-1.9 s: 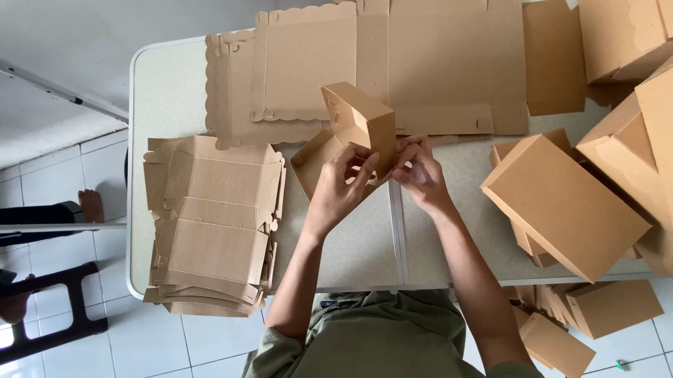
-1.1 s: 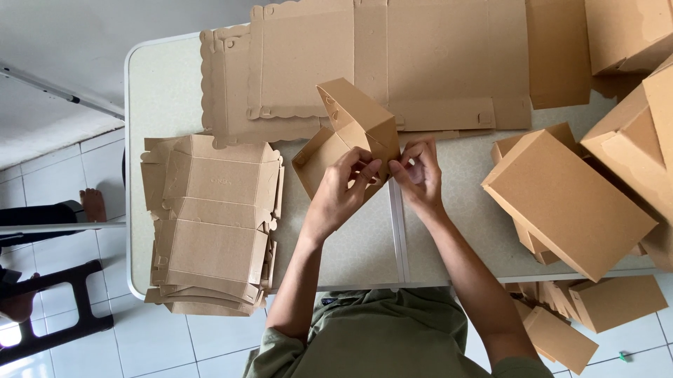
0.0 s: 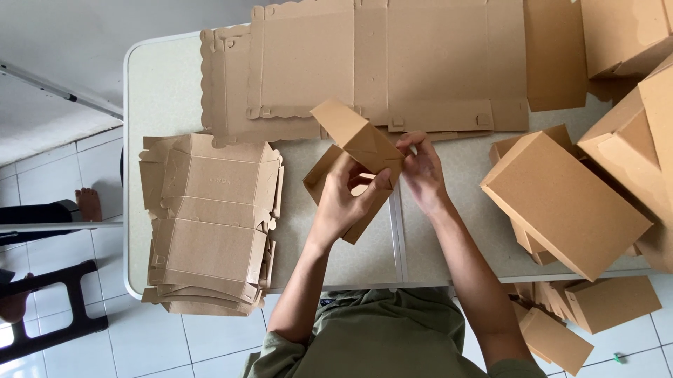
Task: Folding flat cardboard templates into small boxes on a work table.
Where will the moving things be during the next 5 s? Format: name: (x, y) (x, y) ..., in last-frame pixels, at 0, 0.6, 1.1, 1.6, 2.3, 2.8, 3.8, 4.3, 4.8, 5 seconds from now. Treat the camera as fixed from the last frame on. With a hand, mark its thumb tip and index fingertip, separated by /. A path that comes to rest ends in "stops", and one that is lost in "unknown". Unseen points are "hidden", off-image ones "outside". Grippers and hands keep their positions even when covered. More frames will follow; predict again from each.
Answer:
small brown cardboard box: (354, 163) (357, 166) (353, 167) (341, 165) (370, 117) (372, 118) (368, 156) (368, 162) (365, 165) (365, 167)
left hand: (391, 174)/(382, 156) (388, 171)/(387, 156) (375, 151)/(394, 144) (328, 137)/(344, 141) (318, 148)/(305, 121) (324, 146)/(310, 133) (321, 140)/(319, 134) (321, 141)/(323, 141) (322, 142)/(328, 141) (321, 143)/(333, 144)
right hand: (407, 158)/(404, 144) (393, 166)/(405, 136) (381, 231)/(407, 126) (376, 180)/(377, 163) (419, 143)/(434, 119) (414, 142)/(429, 128) (412, 138)/(419, 127) (405, 129)/(410, 127) (403, 136)/(410, 128) (398, 142)/(410, 125)

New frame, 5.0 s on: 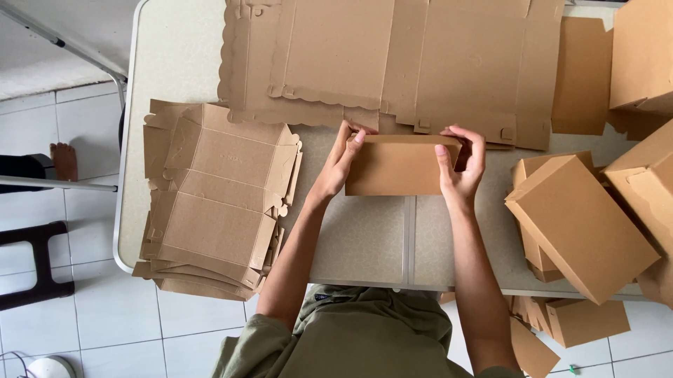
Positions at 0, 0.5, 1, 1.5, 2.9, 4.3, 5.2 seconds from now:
small brown cardboard box: (400, 165) (404, 165) (403, 162) (403, 185) (397, 217) (395, 222) (416, 203)
left hand: (362, 133)/(370, 136) (372, 135)/(374, 135) (375, 154)/(372, 143) (370, 173)/(377, 165) (359, 249)/(346, 168) (394, 256)/(388, 233) (333, 227)/(344, 174)
right hand: (438, 145)/(453, 130) (446, 142)/(449, 136) (435, 163)/(448, 144) (445, 156)/(435, 137) (436, 211)/(409, 218) (408, 231)/(423, 190) (443, 242)/(467, 237)

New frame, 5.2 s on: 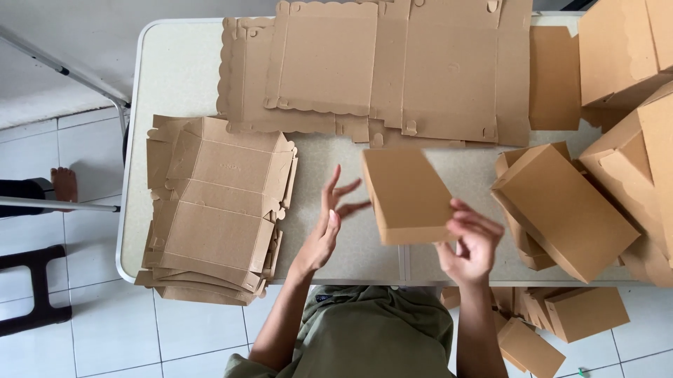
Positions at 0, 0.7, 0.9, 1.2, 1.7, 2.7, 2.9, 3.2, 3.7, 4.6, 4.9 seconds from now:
small brown cardboard box: (407, 195) (406, 208) (395, 215) (388, 193) (386, 201) (404, 197) (406, 201) (428, 222) (473, 225) (594, 209) (588, 209)
left hand: (328, 212)/(337, 169) (385, 237)/(369, 179) (389, 243)/(368, 184) (371, 222)/(361, 191) (375, 225)/(380, 208) (356, 212)/(345, 179) (357, 210)/(346, 178) (372, 219)/(370, 196) (368, 217)/(376, 195) (381, 223)/(391, 213) (378, 221)/(389, 217)
right hand: (435, 231)/(456, 222) (410, 232)/(443, 188) (411, 229)/(434, 189) (401, 228)/(402, 203) (379, 256)/(385, 227) (435, 230)/(451, 190) (404, 241)/(421, 203) (364, 248)/(382, 215) (408, 238)/(411, 216) (529, 225)/(527, 193) (505, 229)/(491, 205)

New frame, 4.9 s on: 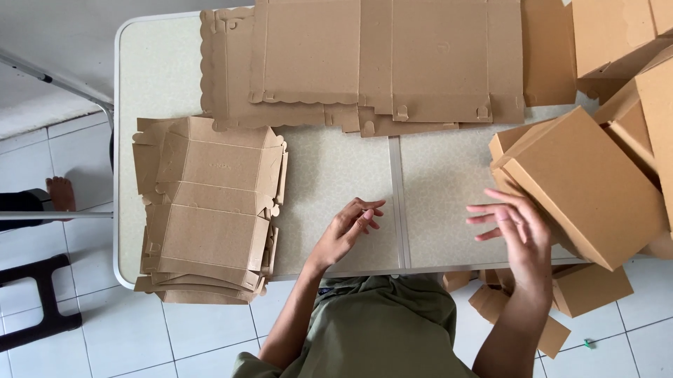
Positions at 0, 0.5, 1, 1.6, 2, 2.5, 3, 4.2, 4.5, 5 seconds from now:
flat die-cut cardboard template: (210, 195) (210, 195) (210, 195) (232, 199) (288, 203) (325, 206) (334, 204) (360, 160) (358, 164) (417, 154)
left hand: (371, 212)/(383, 207) (364, 213)/(381, 209) (359, 220)/(370, 214) (309, 224)/(288, 196) (358, 237)/(347, 198) (364, 233)/(369, 203) (304, 192)/(263, 170) (352, 211)/(341, 175) (375, 239)/(359, 198) (404, 224)/(405, 202)
right hand: (501, 212)/(486, 189) (479, 216)/(503, 175) (502, 212)/(510, 178) (444, 248)/(444, 217) (366, 254)/(364, 213) (384, 218)/(399, 181) (394, 205)/(408, 170) (387, 207)/(391, 174) (370, 243)/(369, 205) (450, 241)/(444, 234)

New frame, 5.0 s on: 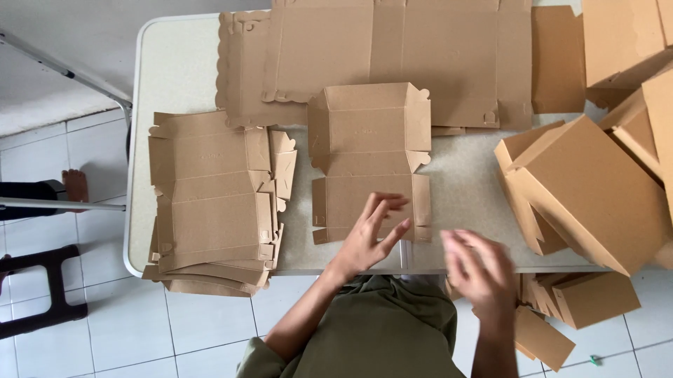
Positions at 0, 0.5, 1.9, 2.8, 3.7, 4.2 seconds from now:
small brown cardboard box: (589, 192) (591, 192) (381, 196) (444, 190) (492, 185) (492, 185)
small brown cardboard box: hidden (549, 219) hidden hidden (447, 174) (447, 174)
small brown cardboard box: (529, 178) (529, 178) (529, 178) (556, 164) stops
left hand: (407, 224)/(409, 203) (496, 138)/(505, 121) (364, 161)/(369, 144) (417, 154)/(417, 140) (436, 163)/(443, 151) (367, 207)/(363, 185)
right hand: (452, 243)/(446, 237) (567, 246)/(652, 257) (412, 225)/(444, 178) (532, 207)/(570, 201) (416, 232)/(414, 213) (370, 251)/(368, 200)

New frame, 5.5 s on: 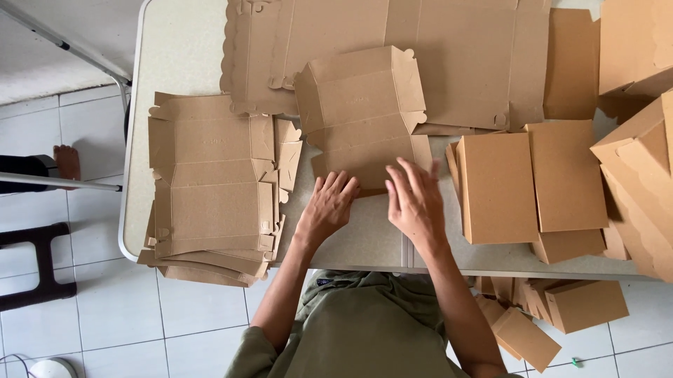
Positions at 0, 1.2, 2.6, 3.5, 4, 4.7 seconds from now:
flat die-cut cardboard template: (365, 130) (358, 125) (379, 135) (367, 139) stops
left hand: (357, 193)/(351, 195) (379, 239)/(351, 195) (379, 165)/(371, 132) (377, 167)/(369, 134) (376, 168)/(366, 136) (388, 204)/(392, 197)
right hand: (389, 181)/(388, 169) (359, 159)/(362, 127) (379, 176)/(390, 141) (386, 209)/(391, 177) (400, 206)/(411, 177) (403, 204)/(422, 173)

